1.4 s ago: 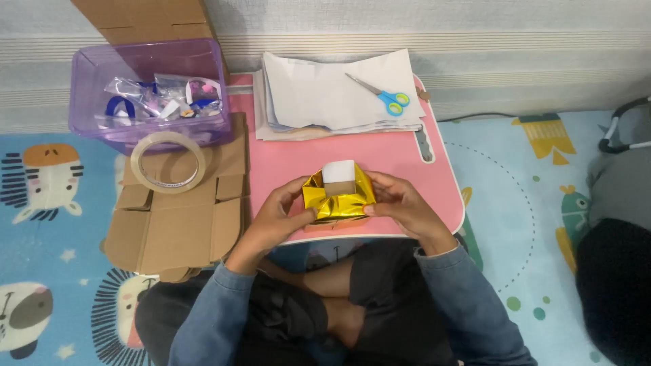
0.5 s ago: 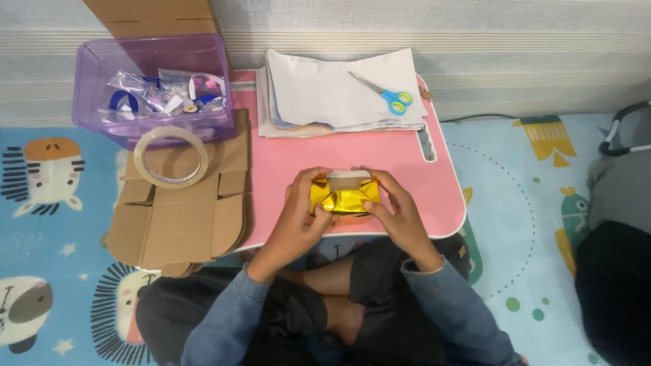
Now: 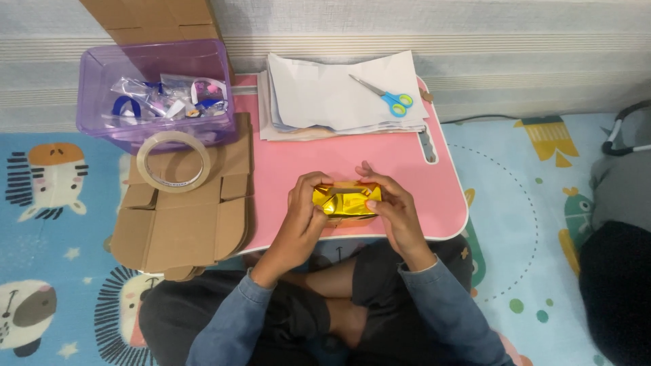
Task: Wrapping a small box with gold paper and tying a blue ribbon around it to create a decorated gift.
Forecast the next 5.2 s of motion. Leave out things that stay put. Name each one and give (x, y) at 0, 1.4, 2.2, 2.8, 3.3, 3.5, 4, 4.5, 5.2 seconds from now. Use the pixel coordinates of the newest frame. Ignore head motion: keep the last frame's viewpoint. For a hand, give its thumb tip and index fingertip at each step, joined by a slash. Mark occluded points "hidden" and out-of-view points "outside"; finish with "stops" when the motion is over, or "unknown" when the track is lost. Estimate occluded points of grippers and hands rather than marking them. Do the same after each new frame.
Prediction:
small box wrapped in gold paper: (347, 200) (343, 202) (345, 201) (343, 204) (346, 197) (347, 197) (339, 191) stops
left hand: (319, 212)/(332, 184) (313, 208)/(327, 205) (328, 207)/(327, 191) (342, 207)/(339, 189) (348, 210)/(347, 198) (337, 219)/(343, 200) (322, 201)/(337, 183) (325, 208)/(344, 185) (328, 213)/(349, 188)
right hand: (366, 201)/(360, 181) (357, 219)/(364, 195) (365, 198)/(362, 189) (354, 204)/(351, 188) (357, 208)/(356, 188) (366, 209)/(363, 190) (358, 197)/(350, 178) (355, 203)/(356, 168) (357, 202)/(362, 180)

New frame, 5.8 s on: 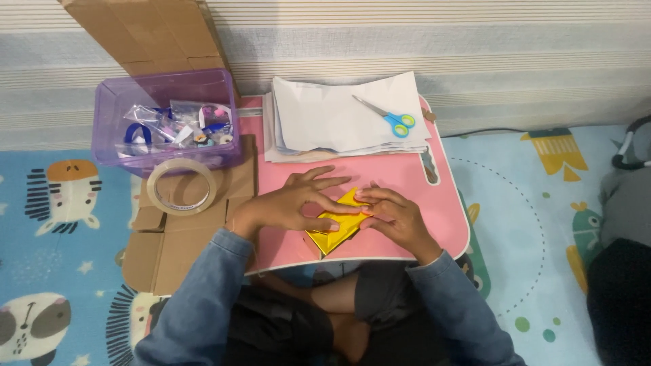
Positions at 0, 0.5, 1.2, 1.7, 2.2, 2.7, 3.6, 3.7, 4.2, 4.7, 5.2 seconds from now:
small box wrapped in gold paper: (338, 223) (339, 222) (339, 221) (343, 221) (341, 220) (344, 218) (342, 238) (343, 237) (341, 232) stops
left hand: (334, 228)/(351, 211) (332, 225)/(353, 207) (338, 239)/(340, 198) (338, 233)/(341, 202) (336, 227)/(340, 201) (339, 235)/(345, 208) (336, 247)/(356, 226) (335, 245)/(354, 221) (330, 242)/(347, 210) (335, 253)/(347, 218) (332, 251)/(344, 213)
right hand: (361, 228)/(362, 209) (359, 221)/(363, 209) (351, 218)/(346, 193) (355, 213)/(347, 207) (352, 214)/(344, 204) (346, 231)/(346, 206) (361, 229)/(351, 214) (361, 232)/(351, 212) (365, 230)/(351, 183) (366, 238)/(359, 204) (359, 253)/(344, 229)

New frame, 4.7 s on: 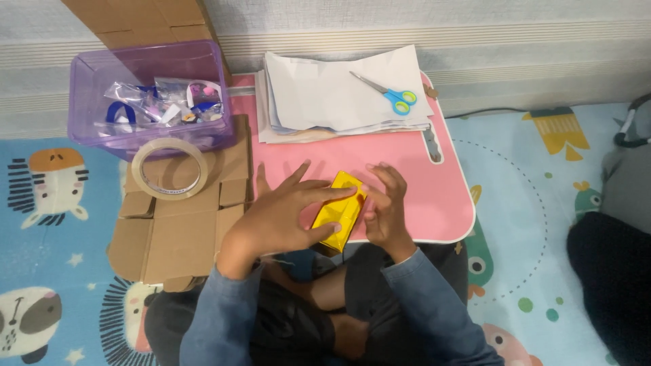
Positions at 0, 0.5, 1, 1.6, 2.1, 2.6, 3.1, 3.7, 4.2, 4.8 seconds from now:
small box wrapped in gold paper: (339, 211) (336, 212) (338, 212) (336, 209) (333, 208) (334, 217) (331, 221) (318, 228) (317, 226) (329, 225)
small piece of clear tape: hidden hidden hidden hidden hidden hidden hidden (141, 123) (151, 125) (177, 75)
left hand: (335, 231)/(346, 196) (332, 229)/(342, 190) (335, 233)/(348, 187) (336, 237)/(342, 186) (339, 232)/(332, 184) (341, 232)/(331, 187) (343, 234)/(330, 184) (343, 238)/(322, 179) (341, 239)/(327, 182) (339, 234)/(330, 187)
right hand: (366, 215)/(358, 181) (359, 232)/(342, 208) (364, 233)/(344, 207) (359, 227)/(343, 205) (356, 230)/(338, 208) (318, 173)/(311, 167) (172, 123)/(164, 115) (156, 133)/(141, 122) (153, 128)/(155, 128) (180, 75)/(182, 71)

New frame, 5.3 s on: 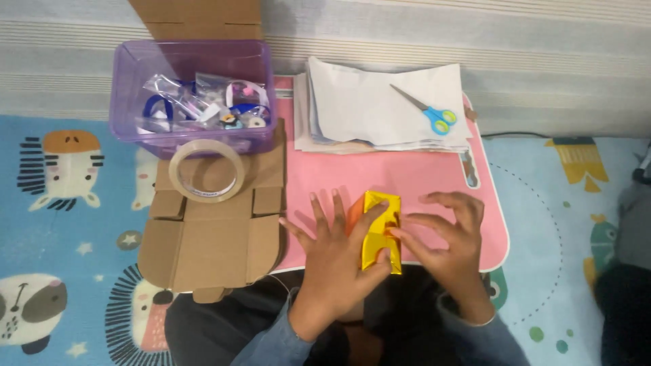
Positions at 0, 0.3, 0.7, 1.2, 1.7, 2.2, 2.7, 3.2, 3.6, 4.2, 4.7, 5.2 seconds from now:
right hand: (393, 233)/(408, 218) (395, 237)/(409, 225) (390, 235)/(402, 221) (388, 239)/(397, 224) (389, 240)/(397, 228) (396, 242)/(407, 227) (391, 239)/(400, 226) (393, 243)/(393, 231) (397, 247)/(392, 233) (400, 233)/(398, 227) (395, 237)/(393, 228) (396, 234)/(399, 223)

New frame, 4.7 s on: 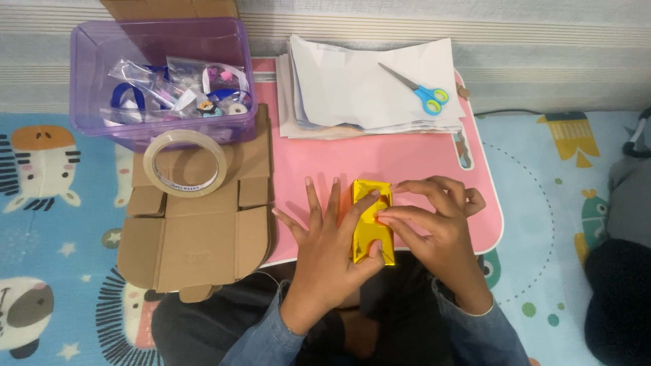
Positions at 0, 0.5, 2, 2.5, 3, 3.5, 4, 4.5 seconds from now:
small box wrapped in gold paper: (372, 223) (373, 222) (372, 222) (371, 221) (372, 223) (376, 226) (353, 224) (364, 240)
left hand: (381, 248)/(374, 196) (380, 249)/(374, 196) (378, 251)/(373, 196) (377, 250)/(374, 196) (378, 253)/(375, 198) (385, 252)/(358, 185) (282, 197)/(344, 178) (360, 245)/(357, 214)
right hand: (382, 225)/(380, 216) (383, 222)/(386, 211) (386, 232)/(380, 224) (396, 252)/(381, 232) (397, 236)/(383, 214) (454, 230)/(429, 232) (370, 245)/(391, 192) (384, 240)/(404, 208)

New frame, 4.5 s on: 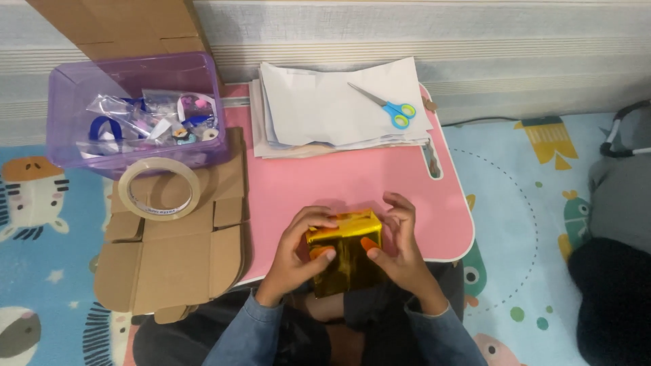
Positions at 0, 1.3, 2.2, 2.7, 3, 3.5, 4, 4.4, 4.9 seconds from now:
small box wrapped in gold paper: (345, 251) (336, 235) (322, 213) (355, 254) (345, 255) (343, 208) (355, 216) (364, 187) (340, 183)
left hand: (341, 256)/(337, 226) (319, 226)/(296, 187) (284, 209)/(279, 198) (291, 213)/(294, 203) (297, 211)/(304, 202) (319, 218)/(308, 185) (326, 229)/(326, 195) (329, 228)/(294, 181) (322, 223)/(296, 185)
right hand: (363, 250)/(383, 218) (403, 217)/(385, 201) (326, 272)/(326, 223) (399, 236)/(414, 202) (381, 272)/(368, 234) (353, 252)/(367, 207) (373, 220)/(387, 194) (379, 218)/(406, 196) (369, 221)/(380, 199)

